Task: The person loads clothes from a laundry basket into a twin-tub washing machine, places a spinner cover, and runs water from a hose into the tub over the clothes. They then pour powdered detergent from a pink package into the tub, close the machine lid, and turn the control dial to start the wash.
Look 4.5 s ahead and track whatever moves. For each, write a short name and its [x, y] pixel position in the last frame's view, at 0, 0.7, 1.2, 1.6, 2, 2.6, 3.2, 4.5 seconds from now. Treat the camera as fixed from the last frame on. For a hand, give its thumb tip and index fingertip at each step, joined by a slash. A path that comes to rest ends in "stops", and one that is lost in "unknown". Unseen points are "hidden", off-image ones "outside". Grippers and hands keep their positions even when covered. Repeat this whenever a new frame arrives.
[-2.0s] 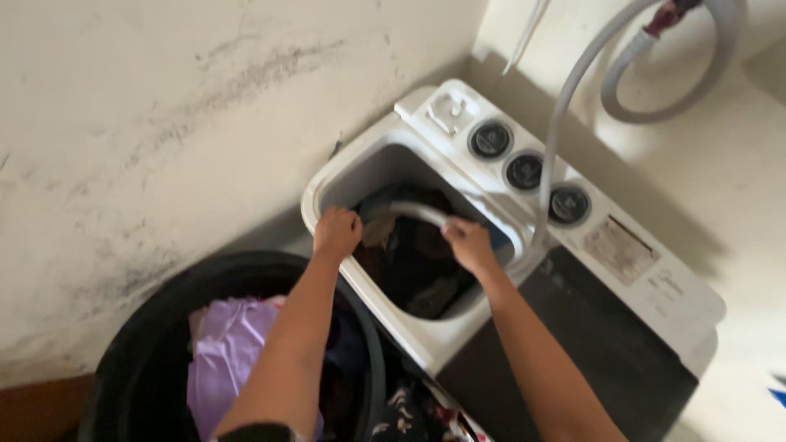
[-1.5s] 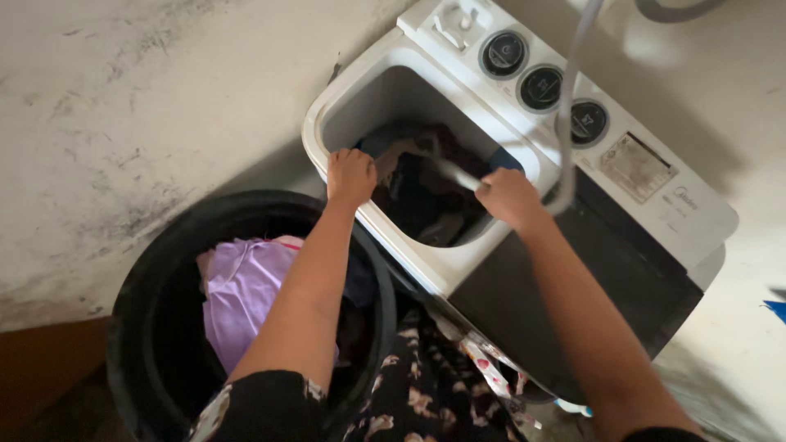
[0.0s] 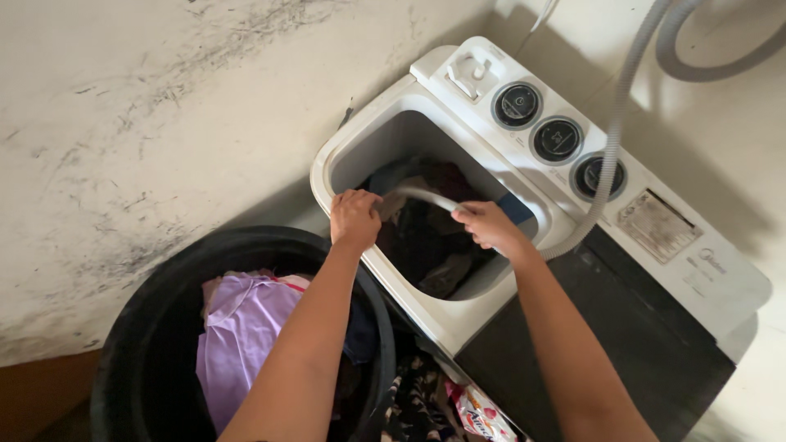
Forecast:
grey corrugated water hose: [617, 117] [606, 135] [599, 129] [606, 108] [604, 115] [618, 124] [619, 131] [615, 100]
left hand: [371, 209]/[379, 202] [371, 208]/[380, 201] [369, 212]/[379, 204] [368, 210]/[377, 202] [367, 209]/[376, 199] [367, 210]/[376, 201] [366, 208]/[374, 202] [459, 252]/[464, 209]
right hand: [458, 212]/[456, 213] [452, 217]/[452, 216] [455, 210]/[460, 220] [473, 230]/[473, 236] [495, 226]/[496, 237] [499, 233]/[495, 239] [502, 226]/[498, 232] [458, 230]/[461, 237]

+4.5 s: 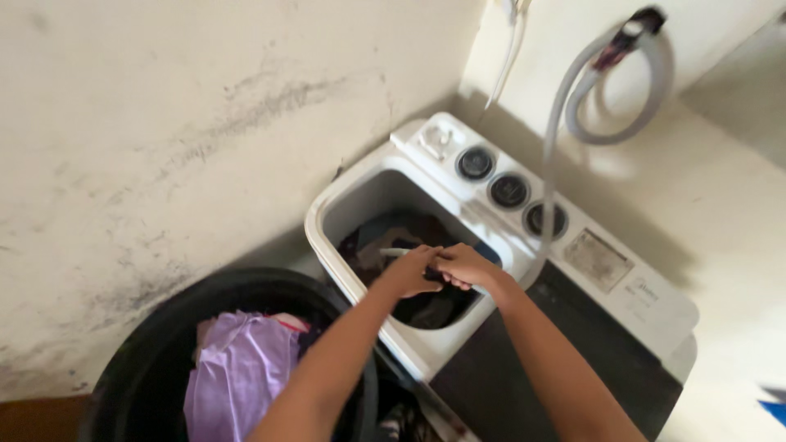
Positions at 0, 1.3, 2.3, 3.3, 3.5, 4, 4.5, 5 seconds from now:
grey corrugated water hose: [549, 160] [507, 97] [534, 81] [537, 100] [541, 105] [528, 96] stops
left hand: [436, 289]/[439, 251] [434, 244]/[426, 242] [483, 193]/[470, 189] [495, 173]/[491, 154] [486, 195]/[484, 179] [468, 193]/[466, 179] [470, 181]/[468, 164] [474, 181]/[472, 165]
right hand: [434, 268]/[437, 276] [613, 54]/[618, 38] [645, 127]/[668, 106] [612, 145]/[621, 145] [614, 142]/[625, 142] [627, 118]/[638, 113] [620, 131]/[631, 124] [608, 135]/[617, 133]

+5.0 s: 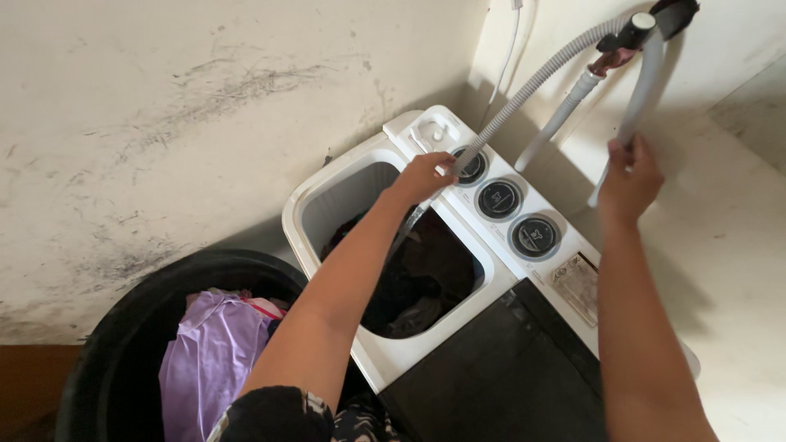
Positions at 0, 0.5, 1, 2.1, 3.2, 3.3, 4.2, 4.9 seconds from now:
grey corrugated water hose: [528, 88] [527, 100] [534, 99] [517, 121] [490, 117] [491, 117] [495, 139] [494, 143]
left hand: [454, 180]/[455, 162] [449, 202]/[456, 184] [361, 222]/[358, 193] [358, 245]/[354, 217] [342, 230]/[340, 241] stops
right hand: [610, 140]/[623, 138] [463, 164]/[470, 171] [461, 181]/[472, 186] [450, 204]/[457, 195] [427, 161]/[429, 160] [425, 158]/[427, 160] [438, 182]/[437, 183] [440, 182]/[436, 181]

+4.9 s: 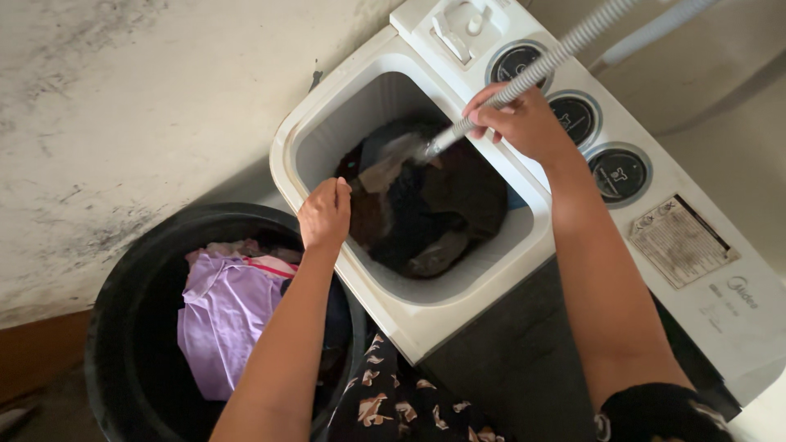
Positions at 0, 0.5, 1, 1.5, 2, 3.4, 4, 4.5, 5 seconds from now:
grey corrugated water hose: [567, 47] [584, 40] [583, 26] [592, 27] [624, 23] [623, 34] [637, 18] [637, 3] outside
left hand: [341, 179]/[343, 193] [342, 179]/[345, 193] [343, 180]/[344, 194] [343, 187]/[340, 180] [352, 186]/[338, 175] [351, 189]/[338, 176] [350, 186]/[336, 172] [350, 184]/[331, 169] [339, 189]/[328, 173]
right hand: [477, 113]/[471, 110] [473, 111]/[466, 106] [475, 112]/[469, 112] [483, 118]/[479, 121] [493, 133]/[487, 132] [475, 116]/[470, 104] [479, 139]/[477, 129] [503, 135]/[506, 132] [570, 225]/[577, 197]

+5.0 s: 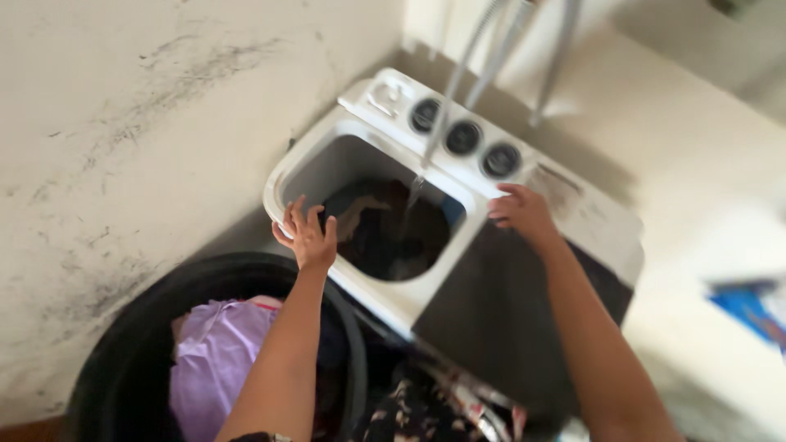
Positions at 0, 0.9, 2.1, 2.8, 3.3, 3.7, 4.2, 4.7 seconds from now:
pink and white detergent bag: [485, 420] [485, 420] [477, 397] [453, 420] [457, 440] [441, 435] [419, 412] [419, 412]
red Klin detergent packet: hidden [526, 404] [526, 404] [526, 404] [526, 404] [530, 419] [557, 416] [563, 417]
left hand: [333, 219]/[323, 209] [505, 392]/[522, 381] [492, 412]/[501, 397] [469, 431]/[471, 428] outside outside [530, 395]/[527, 374] [530, 372]/[536, 363]
right hand: [497, 201]/[497, 187] outside [504, 418]/[505, 410] outside/[546, 438] outside [538, 439]/outside outside outside

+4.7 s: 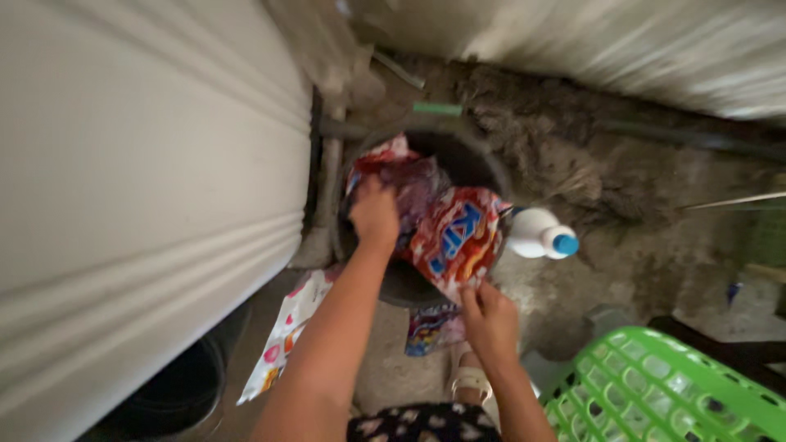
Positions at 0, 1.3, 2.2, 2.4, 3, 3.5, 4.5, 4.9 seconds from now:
pink and white detergent bag: [289, 331] [328, 326] [370, 307] [352, 326] hidden hidden outside outside
red Klin detergent packet: [458, 239] [414, 244] [414, 244] [414, 244] [414, 244] [414, 244] hidden hidden
purple plastic packet: [411, 194] [399, 206] [399, 206] [399, 206] [399, 206] [399, 206] hidden hidden
left hand: [391, 206]/[396, 187] [340, 323]/[297, 296] [341, 357]/[335, 350] [332, 383]/[330, 376] unknown
right hand: [462, 290]/[467, 299] [396, 336]/[402, 298] [391, 395]/[392, 366] [376, 429]/[368, 389] unknown

